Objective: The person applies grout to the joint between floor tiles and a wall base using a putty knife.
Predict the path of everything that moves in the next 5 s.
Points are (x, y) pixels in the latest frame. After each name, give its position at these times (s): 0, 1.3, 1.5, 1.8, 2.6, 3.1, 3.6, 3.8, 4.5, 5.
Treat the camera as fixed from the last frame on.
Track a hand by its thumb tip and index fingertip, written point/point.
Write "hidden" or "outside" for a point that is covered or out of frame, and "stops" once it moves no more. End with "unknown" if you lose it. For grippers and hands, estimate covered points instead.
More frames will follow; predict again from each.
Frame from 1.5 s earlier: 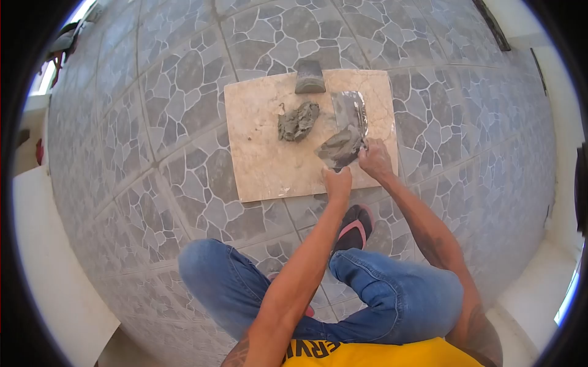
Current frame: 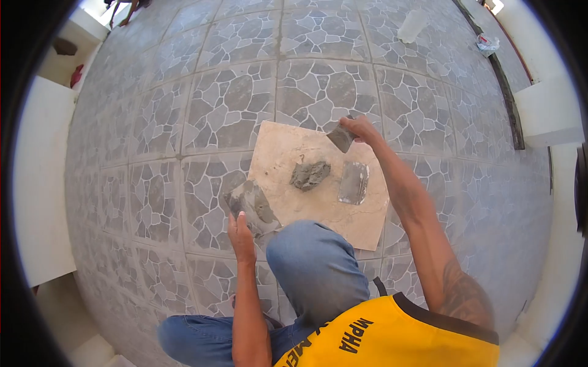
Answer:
wide metal putty blade: (253, 208) (300, 176) (303, 187) (305, 191) (308, 195) (312, 208) (266, 181) (256, 177) (218, 169) (44, 193)
small dark grout scraper: (342, 137) (280, 126) (270, 128) (271, 127) (254, 134) (245, 137) (234, 140) (328, 95) (384, 169) (133, 212)
left hand: (242, 214)/(242, 203) (285, 188)/(296, 179) (301, 198)/(311, 190) (305, 202)/(313, 193) (313, 201)/(314, 196) (303, 212)/(310, 205) (260, 183)/(263, 170) (246, 178)/(248, 167) (207, 171)/(214, 160) (38, 199)/(48, 179)
right hand: (343, 121)/(348, 127) (291, 141)/(298, 123) (279, 143)/(289, 122) (279, 143)/(288, 122) (260, 148)/(269, 129) (253, 150)/(261, 130) (240, 152)/(250, 131) (343, 110)/(338, 99) (394, 171)/(387, 165) (98, 252)/(130, 217)

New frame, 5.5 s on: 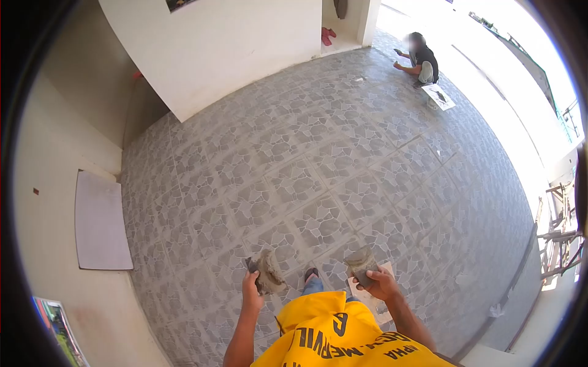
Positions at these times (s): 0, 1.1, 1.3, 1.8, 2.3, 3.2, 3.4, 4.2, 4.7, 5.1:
wide metal putty blade: (266, 272) (249, 83) (247, 69) (256, 37) (267, 27) (284, 48) (287, 60) (289, 69) (292, 69) (297, 68)
small dark grout scraper: (362, 266) (286, 65) (277, 51) (276, 23) (280, 14) (290, 45) (293, 55) (308, 59) stops
left hand: (254, 271)/(259, 263) (241, 80)/(242, 85) (240, 64)/(241, 69) (252, 35)/(252, 39) (263, 25)/(263, 29) (283, 48)/(284, 50) (285, 59)/(286, 61) (286, 68)/(286, 70) (289, 68)/(289, 69) (294, 67)/(295, 68)
right hand: (370, 270)/(358, 263) (289, 63)/(290, 67) (280, 49)/(280, 53) (278, 19)/(278, 25) (281, 12)/(281, 15) (291, 45)/(289, 45) (294, 55)/(292, 56) (310, 56)/(307, 59) stops

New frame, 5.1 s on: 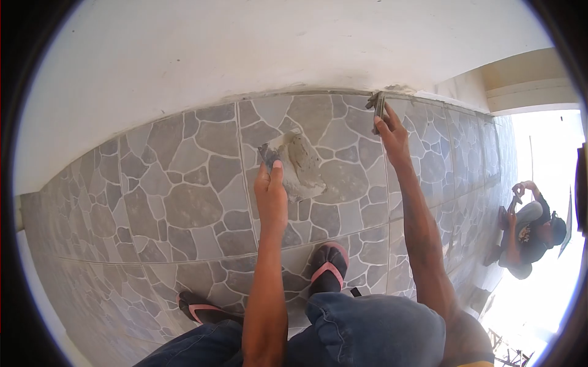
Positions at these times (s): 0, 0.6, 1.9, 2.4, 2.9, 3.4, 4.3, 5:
wide metal putty blade: (292, 166) (274, 170) (258, 171) (275, 169) (263, 162) (274, 151) (251, 157) (243, 159)
small dark grout scraper: (379, 110) (364, 103) (378, 97) (372, 99) (316, 151) (298, 165) (351, 97) (367, 95)
left hand: (275, 162)/(279, 154) (257, 167)/(262, 161) (240, 171)/(244, 161) (257, 168)/(261, 158) (245, 159)/(250, 150) (262, 152)/(268, 159) (232, 155)/(240, 157) (223, 157)/(236, 165)
right hand: (377, 120)/(385, 105) (360, 113)/(368, 96) (378, 106)/(384, 96) (373, 110)/(372, 96) (333, 165)/(325, 142) (312, 186)/(302, 161) (354, 117)/(353, 97) (376, 114)/(374, 102)

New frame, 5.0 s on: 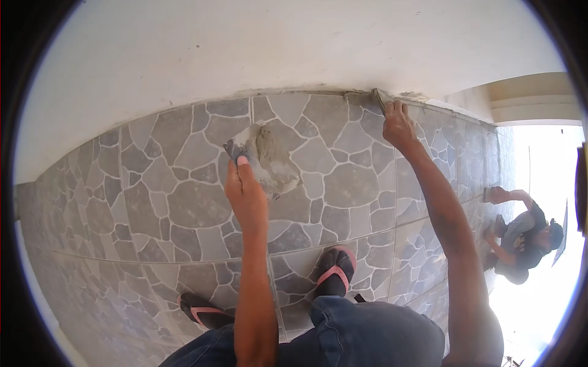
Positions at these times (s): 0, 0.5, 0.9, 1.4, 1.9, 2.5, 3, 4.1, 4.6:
wide metal putty blade: (263, 160) (276, 154) (268, 158) (269, 153) (265, 158) (250, 160) (256, 160) (225, 159) (264, 125)
small dark grout scraper: (382, 101) (393, 103) (389, 104) (346, 96) (344, 101) (347, 106) (305, 105) (300, 119) (311, 150)
left hand: (242, 157)/(253, 166) (256, 153)/(265, 158) (246, 156)/(256, 152) (245, 150)/(257, 150) (243, 155)/(254, 153) (227, 159)/(240, 163) (232, 157)/(245, 156) (206, 163)/(208, 155) (255, 152)/(252, 135)
right hand: (390, 121)/(388, 108) (408, 119)/(404, 110) (390, 102)/(396, 106) (349, 91)/(356, 97) (348, 118)/(345, 105) (357, 121)/(355, 110) (309, 106)/(318, 107) (308, 112)/(305, 116) (328, 149)/(313, 149)

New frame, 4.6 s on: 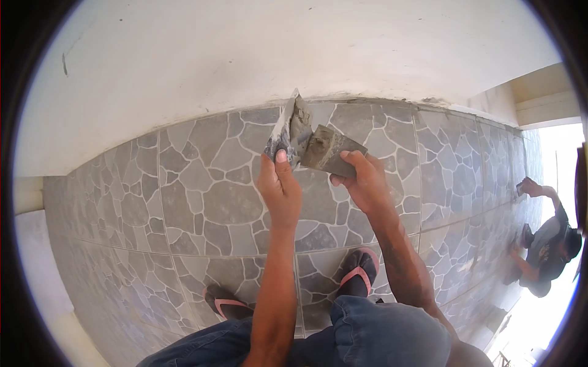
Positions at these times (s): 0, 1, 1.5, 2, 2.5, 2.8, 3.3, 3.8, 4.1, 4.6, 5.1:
wide metal putty blade: (290, 130) (327, 141) (288, 157) (281, 160) (280, 163) (282, 161) (285, 153) (273, 157) (269, 157) (270, 159) (257, 161)
small dark grout scraper: (333, 152) (356, 143) (355, 126) (351, 149) (353, 113) (346, 107) (338, 108) (325, 106) (350, 106) (359, 106) (330, 109)
left hand: (282, 153)/(280, 139) (312, 171)/(319, 149) (282, 160)/(282, 153) (270, 161)/(271, 151) (269, 164)/(276, 161) (270, 163)/(276, 160) (274, 157)/(280, 156) (261, 163)/(266, 156) (257, 164)/(261, 154) (257, 164)/(265, 162) (246, 167)/(252, 164)
right hand: (347, 151)/(335, 152) (375, 138)/(366, 136) (368, 130)/(360, 124) (365, 151)/(347, 145) (353, 123)/(364, 111) (339, 123)/(352, 105) (341, 124)/(346, 118) (323, 124)/(328, 113) (350, 117)/(356, 103) (357, 119)/(362, 102) (325, 121)/(330, 111)

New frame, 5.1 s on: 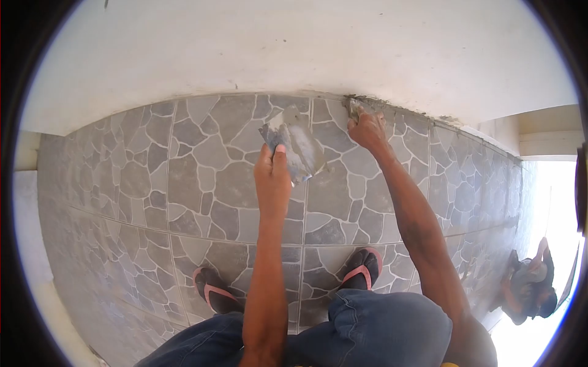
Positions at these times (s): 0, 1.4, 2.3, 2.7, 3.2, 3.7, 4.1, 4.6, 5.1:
wide metal putty blade: (292, 144) (177, 199) (161, 194) (173, 184) (180, 188) (180, 188) (174, 188) (179, 185) (183, 184)
small dark grout scraper: (358, 109) (393, 111) (316, 100) (400, 129) (434, 126) (413, 117) (369, 105) (393, 113) (430, 125)
left hand: (281, 148)/(285, 146) (160, 195)/(175, 192) (143, 190)/(161, 184) (154, 180)/(170, 173) (161, 183)/(175, 176) (159, 183)/(174, 178) (153, 184)/(168, 177) (157, 180)/(172, 173) (161, 178)/(176, 171)
right hand: (353, 120)/(358, 111) (389, 109)/(396, 118) (313, 96)/(325, 104) (405, 125)/(406, 132) (434, 121)/(438, 129) (410, 120)/(419, 121) (361, 109)/(377, 111) (393, 108)/(402, 116) (428, 121)/(434, 128)

